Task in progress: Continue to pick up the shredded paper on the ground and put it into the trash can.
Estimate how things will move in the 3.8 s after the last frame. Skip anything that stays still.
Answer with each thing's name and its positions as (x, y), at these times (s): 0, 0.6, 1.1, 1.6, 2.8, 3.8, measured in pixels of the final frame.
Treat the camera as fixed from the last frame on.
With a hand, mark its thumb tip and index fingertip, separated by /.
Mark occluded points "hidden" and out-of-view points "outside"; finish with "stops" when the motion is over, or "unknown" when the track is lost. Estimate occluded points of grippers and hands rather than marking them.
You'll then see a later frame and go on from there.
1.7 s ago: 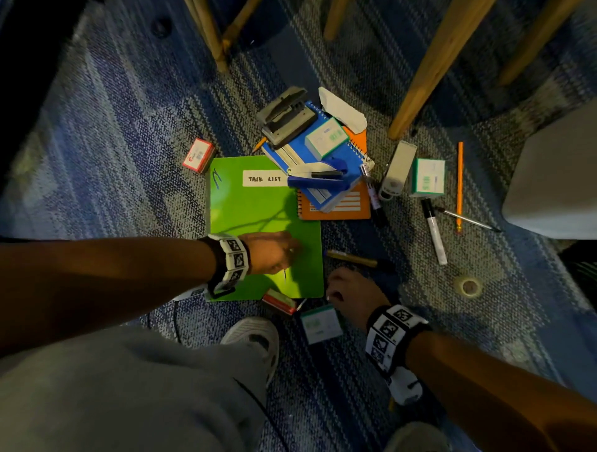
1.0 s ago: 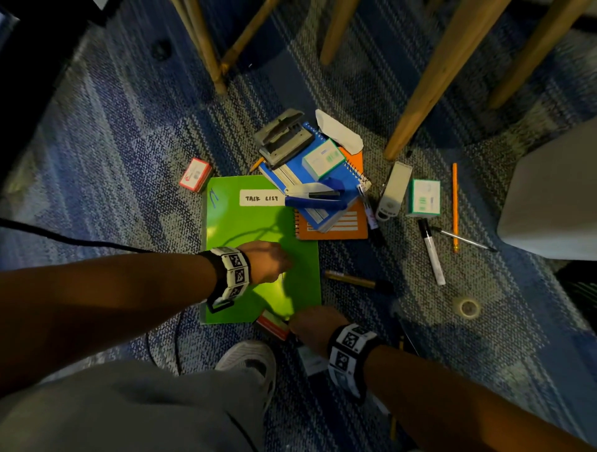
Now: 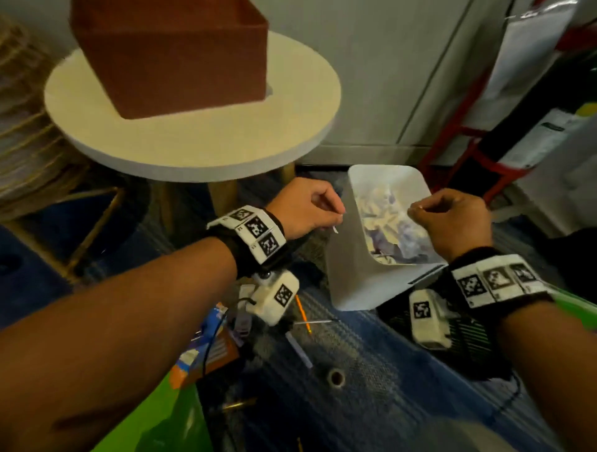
small white paper shred: (417, 209) (426, 238) hidden hidden hidden hidden
left hand: (340, 221)/(339, 216) (386, 207)/(397, 206) (321, 233)/(350, 237) (217, 351)/(225, 359) (221, 297)/(224, 297) (229, 275)/(235, 261)
right hand: (413, 212)/(418, 213) (429, 246)/(423, 234) (402, 285)/(384, 292) (315, 335)/(315, 341) (349, 195)/(353, 195) (281, 368)/(274, 360)

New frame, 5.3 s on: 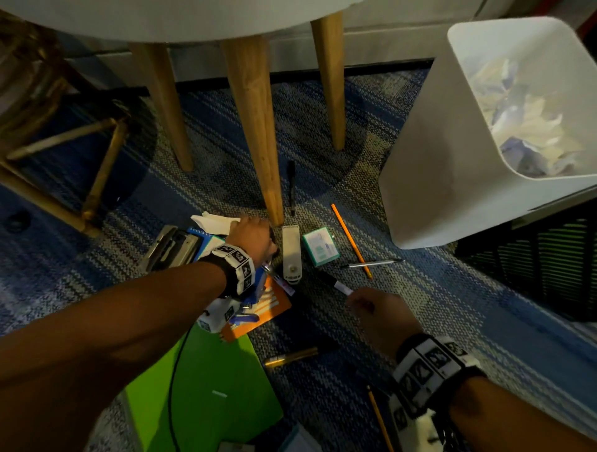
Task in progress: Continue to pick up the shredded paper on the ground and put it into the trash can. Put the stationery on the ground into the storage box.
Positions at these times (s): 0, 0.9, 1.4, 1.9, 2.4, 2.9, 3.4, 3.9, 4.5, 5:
white marker with black cap: (340, 285) (340, 285) (340, 285) (340, 285) (339, 285) (345, 284) (360, 266) (396, 63) outside outside
pink-labelled marker with black cap: (283, 283) (283, 283) (283, 283) (283, 283) (274, 278) (265, 272) (330, 274) outside hidden hidden
left hand: (271, 243)/(262, 231) (326, 220)/(303, 196) (343, 214)/(353, 185) (305, 253)/(316, 250) (282, 306)/(295, 281) (289, 300)/(290, 271) (306, 290)/(330, 262) outside outside outside
right hand: (355, 304)/(347, 309) (325, 242)/(307, 206) (561, 18)/(549, 39) (522, 83)/(509, 115) (350, 309)/(341, 294) (358, 295)/(358, 290) (375, 270)/(371, 264) (429, 58)/(424, 31) unknown

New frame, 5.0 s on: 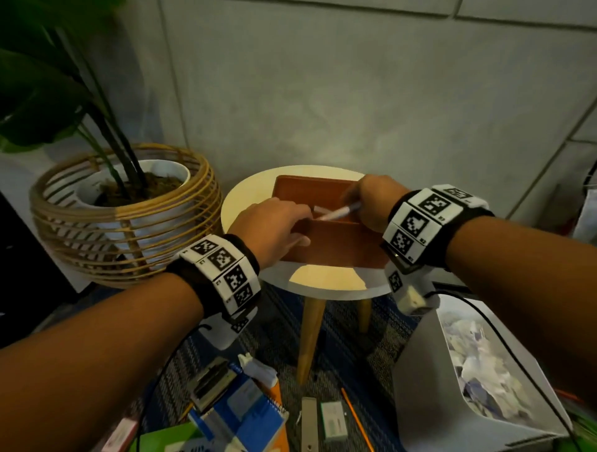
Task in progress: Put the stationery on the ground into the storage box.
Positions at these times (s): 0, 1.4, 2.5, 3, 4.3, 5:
bright orange pencil: (358, 420) (357, 418) (304, 382) (332, 386) (291, 410) outside
black pen: (320, 355) (320, 355) hidden (343, 381) hidden hidden
left hand: (310, 236)/(310, 220) (297, 418)/(299, 416) outside outside (280, 421)/(271, 423) outside
right hand: (357, 207)/(343, 199) (367, 447)/(364, 440) (328, 385)/(327, 382) (345, 406)/(349, 392) (278, 447)/(280, 433) outside

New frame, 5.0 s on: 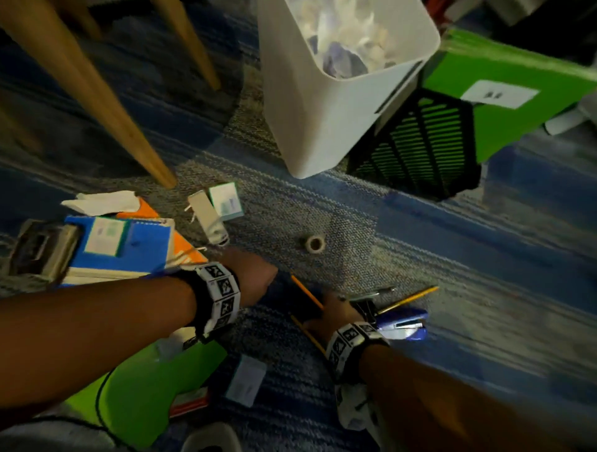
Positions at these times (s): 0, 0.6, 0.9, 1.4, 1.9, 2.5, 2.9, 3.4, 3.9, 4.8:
bright orange pencil: (308, 293) (408, 260) (447, 266) (438, 281) (429, 237) (354, 92) outside hidden hidden hidden
black pen: hidden hidden hidden hidden hidden (335, 84) outside hidden hidden hidden
yellow wooden pencil: (307, 335) (307, 335) (329, 366) (368, 275) (361, 253) (317, 95) (311, 22) hidden hidden hidden
yellow wooden pencil: (408, 299) (408, 299) (408, 299) (394, 292) (379, 283) (366, 181) outside hidden hidden hidden
grey gel pen: (370, 294) (410, 277) (430, 268) (425, 251) (418, 232) (340, 83) outside hidden hidden hidden
left hand: (260, 277)/(257, 278) (311, 313)/(310, 307) (307, 347)/(317, 340) (352, 286)/(346, 276) (349, 264)/(340, 264) (316, 145)/(315, 155) (302, 42)/(293, 19) unknown
right hand: (305, 321)/(319, 301) (390, 267)/(385, 279) (421, 282)/(428, 277) (401, 289)/(400, 298) (403, 251)/(411, 249) (303, 115)/(301, 105) outside unknown

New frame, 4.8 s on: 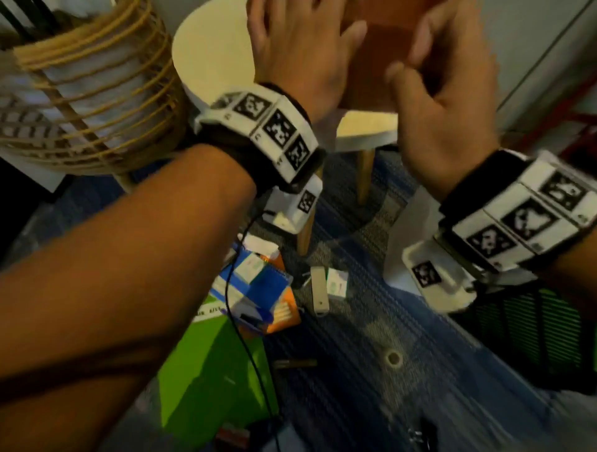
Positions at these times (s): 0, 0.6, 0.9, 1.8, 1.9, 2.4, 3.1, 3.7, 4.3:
grey stapler: (320, 290) (320, 290) (314, 284) hidden hidden hidden hidden (363, 353) (363, 353)
reddish-brown storage box: (373, 51) hidden hidden hidden hidden hidden hidden (354, 63) (354, 63)
small white paper shred: (306, 274) (306, 274) (306, 274) (306, 274) (306, 273) hidden hidden (406, 241) hidden
left hand: (356, 29)/(346, 14) (302, 311)/(315, 299) (271, 319)/(277, 301) (310, 303)/(308, 300) (301, 299)/(299, 295) (290, 301)/(289, 299) (295, 306)/(296, 300) (403, 228)/(407, 220) (467, 202)/(468, 198)
right hand: (395, 62)/(412, 54) (327, 313)/(329, 306) (318, 309)/(318, 296) (313, 279)/(313, 278) (307, 281)/(310, 273) (314, 291)/(317, 286) (329, 301)/(324, 299) (412, 245)/(416, 248) (521, 215)/(511, 209)

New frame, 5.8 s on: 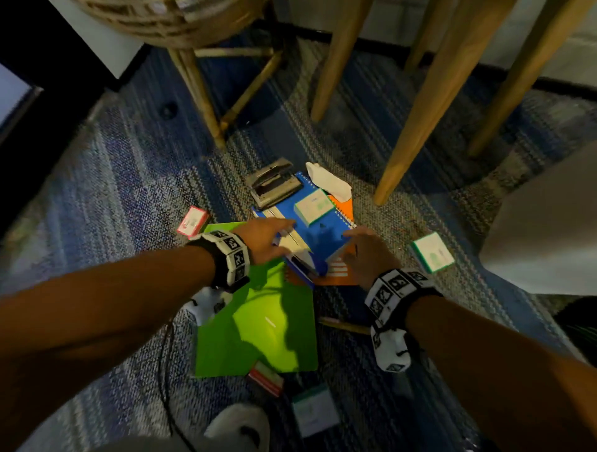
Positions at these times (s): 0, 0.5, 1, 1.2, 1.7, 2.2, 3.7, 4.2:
crumpled white paper piece: (328, 182) (317, 169) (353, 188) (365, 225) (460, 204) hidden hidden hidden
blue and white stapler: (302, 256) (311, 271) (313, 270) (315, 271) (316, 274) hidden hidden (330, 274)
left hand: (286, 251)/(291, 223) (301, 275)/(314, 254) (304, 275)/(316, 254) (305, 276)/(315, 254) (312, 262)/(305, 256) (395, 255)/(383, 258) outside (448, 318)/(477, 315)
right hand: (348, 252)/(344, 238) (342, 210)/(321, 179) (359, 212)/(356, 197) (386, 215)/(383, 227) (436, 207)/(450, 211) outside outside (548, 369)/(549, 383)

